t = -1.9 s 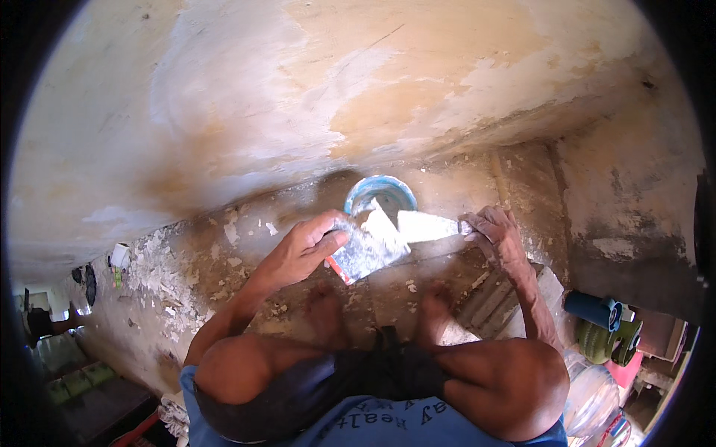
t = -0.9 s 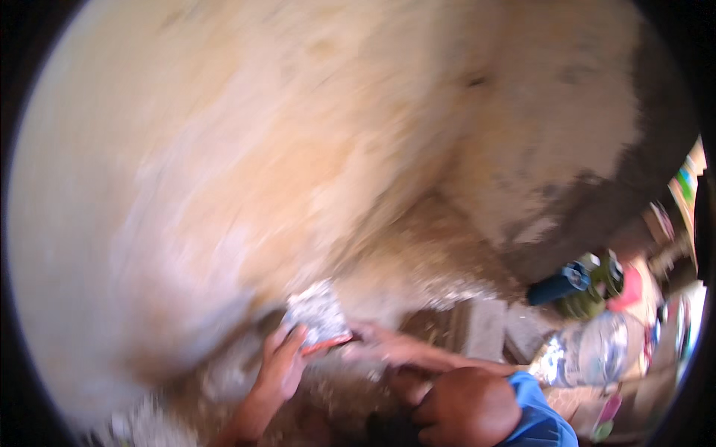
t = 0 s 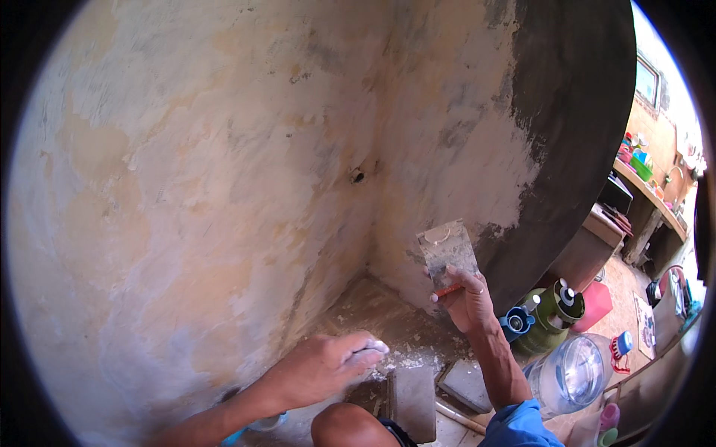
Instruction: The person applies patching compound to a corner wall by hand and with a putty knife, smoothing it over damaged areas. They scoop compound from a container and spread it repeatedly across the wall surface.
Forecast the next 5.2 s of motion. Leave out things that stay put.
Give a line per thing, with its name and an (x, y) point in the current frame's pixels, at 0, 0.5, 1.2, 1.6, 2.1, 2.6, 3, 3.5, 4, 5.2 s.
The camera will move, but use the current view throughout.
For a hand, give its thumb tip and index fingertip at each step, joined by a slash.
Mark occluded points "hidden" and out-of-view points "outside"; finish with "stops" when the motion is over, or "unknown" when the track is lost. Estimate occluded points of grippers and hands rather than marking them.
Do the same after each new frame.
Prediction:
wide flat scraper with orange grip edge: (449, 258) (488, 153) (421, 55) (414, 43) (474, 40) (431, 16) (430, 45) (412, 11) (445, 7) (419, 54)
left hand: (374, 360)/(372, 353) (445, 409)/(456, 400) (456, 348)/(463, 334) (448, 331)/(455, 312) (429, 318)/(434, 308) (411, 310)/(417, 300) (415, 307)/(420, 298) (408, 304)/(414, 295) (414, 303)/(419, 295) (403, 296)/(410, 290)
right hand: (452, 269)/(441, 255) (491, 166)/(489, 164) (445, 52)/(421, 48) (439, 44)/(411, 37) (504, 54)/(470, 28) (440, 23)/(424, 13) (441, 56)/(431, 50) (426, 13)/(407, 9) (468, 19)/(449, 5) (429, 59)/(417, 53)

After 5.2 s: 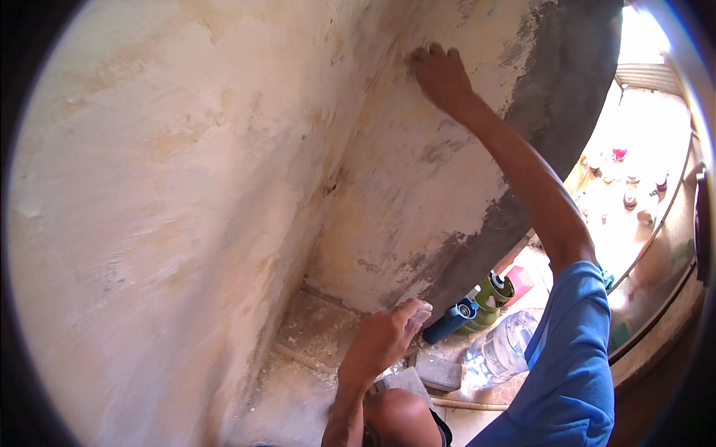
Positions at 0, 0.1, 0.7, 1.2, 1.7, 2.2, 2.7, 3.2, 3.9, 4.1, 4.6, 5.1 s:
wide flat scraper with orange grip edge: (417, 63) (426, 73) (462, 24) (504, 36) outside outside (494, 41) outside outside (506, 19) outside (518, 8)
left hand: (421, 318)/(421, 310) (416, 317)/(416, 306) (405, 312)/(404, 306) (405, 313)/(407, 309) (396, 312)/(396, 307) (405, 316)/(405, 312) (392, 312)/(394, 309) (386, 308)/(390, 307) (391, 315)/(393, 312) (388, 316)/(391, 314) (379, 312)/(382, 309) (394, 312)/(397, 309)
right hand: (428, 71)/(415, 61) (438, 83)/(422, 75) (478, 36)/(459, 24) (513, 56)/(503, 39) outside (508, 8)/outside (511, 52)/(499, 33) outside outside (512, 36)/(504, 11) (521, 0)/outside (524, 20)/(512, 2)

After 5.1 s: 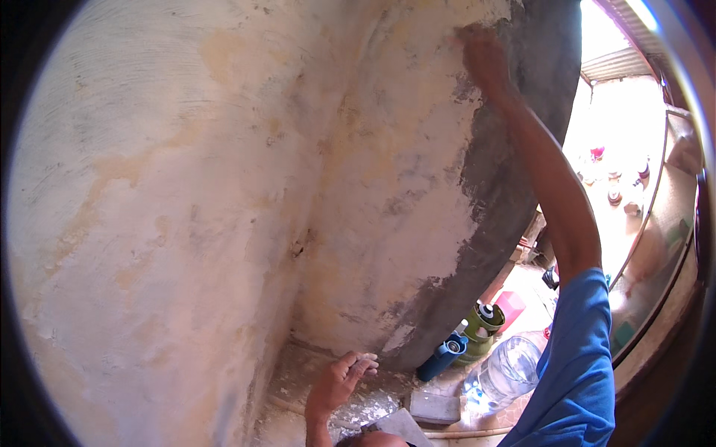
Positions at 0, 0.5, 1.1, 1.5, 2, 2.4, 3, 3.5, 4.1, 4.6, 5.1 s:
wide flat scraper with orange grip edge: (463, 35) (433, 67) (465, 22) (372, 34) (412, 30) (454, 49) (480, 54) (443, 81) (458, 61) (421, 70) (400, 140)
left hand: (368, 363)/(372, 358) (358, 361)/(363, 357) (348, 361)/(354, 358) (353, 361)/(359, 359) (361, 361)/(365, 358) (363, 360)/(369, 358) stops
right hand: (470, 46)/(456, 30) (453, 75)/(431, 63) (471, 18)/(471, 12) (379, 46)/(373, 34) (425, 43)/(415, 32) (469, 64)/(458, 43) (482, 60)/(472, 44) (454, 90)/(437, 72) (459, 68)/(456, 48) (430, 80)/(418, 69) (408, 146)/(388, 137)

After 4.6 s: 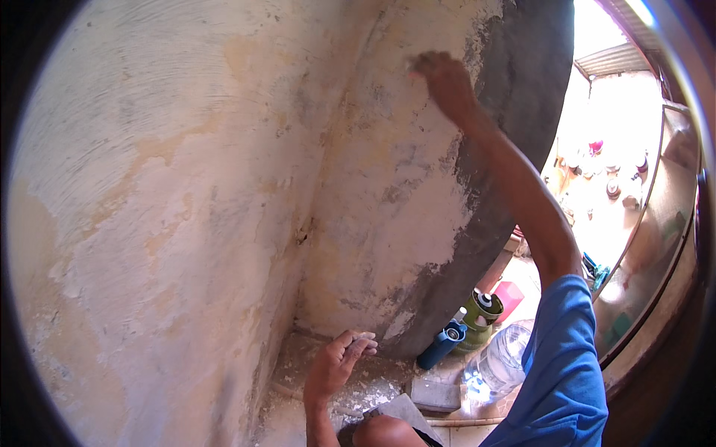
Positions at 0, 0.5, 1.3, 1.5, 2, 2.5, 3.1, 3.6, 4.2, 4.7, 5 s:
wide flat scraper with orange grip edge: (417, 65) (398, 131) (479, 161) (470, 96) (424, 172) (419, 185) (381, 309) (347, 401) (338, 433) (331, 424) (342, 402)
left hand: (364, 341)/(370, 338) (369, 341)/(374, 337) (374, 343)/(379, 341) (370, 344)/(375, 341) (373, 345)/(378, 340) (382, 349)/(384, 342) (425, 385)/(419, 375) outside outside outside outside
right hand: (426, 74)/(414, 64) (406, 137)/(387, 129) (479, 174)/(481, 148) (455, 115)/(468, 98) (430, 183)/(425, 159) (420, 198)/(410, 175) (387, 364)/(378, 364) (361, 396)/(351, 395) (348, 434)/(335, 430) (345, 429)/(331, 421) (350, 410)/(342, 404)

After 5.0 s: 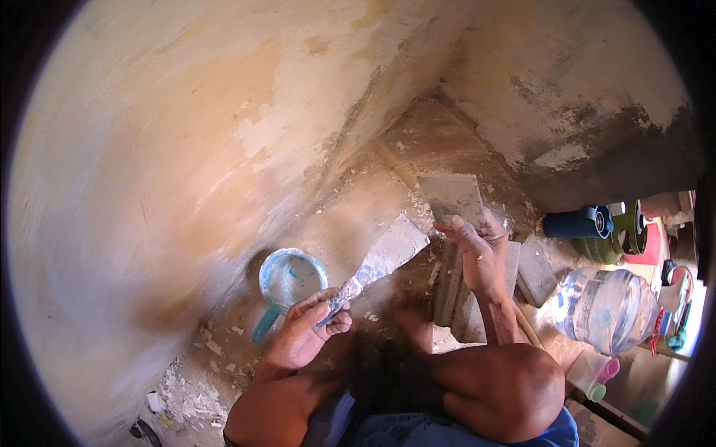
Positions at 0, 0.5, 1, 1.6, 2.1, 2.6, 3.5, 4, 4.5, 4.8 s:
wide flat scraper with orange grip edge: (453, 203) (447, 213) (449, 202) (443, 209) (445, 212) (445, 219) (500, 236) (470, 247) (446, 244) (466, 235)
putty knife with handle: (370, 268) (395, 255) (407, 248) (390, 229) (384, 239) (405, 236) (355, 238) (401, 235) (381, 219) (386, 247)
left hand: (323, 306)/(340, 290) (370, 296)/(376, 297) (388, 289)/(389, 295) (372, 272)/(377, 276) (364, 281)/(365, 283) (377, 278)/(378, 279) (325, 268)/(331, 244) (356, 259)/(375, 232) (368, 262)/(372, 237) (362, 265)/(367, 240)
right hand: (456, 221)/(451, 207) (445, 236)/(446, 221) (443, 229)/(443, 213) (442, 230)/(438, 216) (445, 235)/(443, 222) (437, 243)/(435, 229) (512, 244)/(491, 221) (481, 244)/(458, 222) (461, 244)/(448, 233) (481, 235)/(465, 224)

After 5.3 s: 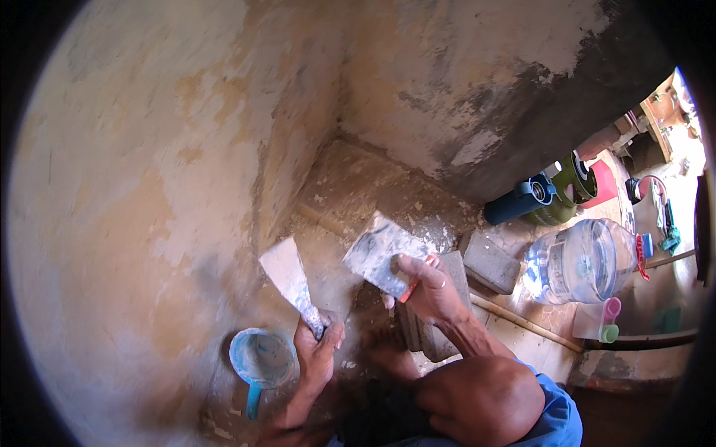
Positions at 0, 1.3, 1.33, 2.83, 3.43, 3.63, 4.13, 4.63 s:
wide flat scraper with orange grip edge: (389, 257) (480, 110) (480, 117) (474, 176) (513, 123) (520, 142) (475, 149) (399, 263)
putty knife with handle: (298, 292) (352, 372) (352, 372) (345, 362) (341, 363) (344, 360) (337, 372) (252, 401)
left hand: (338, 324)/(326, 324) (350, 387)/(339, 381) (352, 387)/(341, 380) (351, 382)/(336, 373) (349, 382)/(335, 375) (350, 380)/(336, 373) (343, 378)/(333, 370) (271, 414)/(253, 408)
right hand: (404, 262)/(389, 255) (478, 142)/(469, 115) (477, 146)/(469, 120) (474, 192)/(469, 167) (505, 146)/(498, 112) (509, 155)/(506, 122) (475, 169)/(469, 138) (420, 253)/(409, 255)

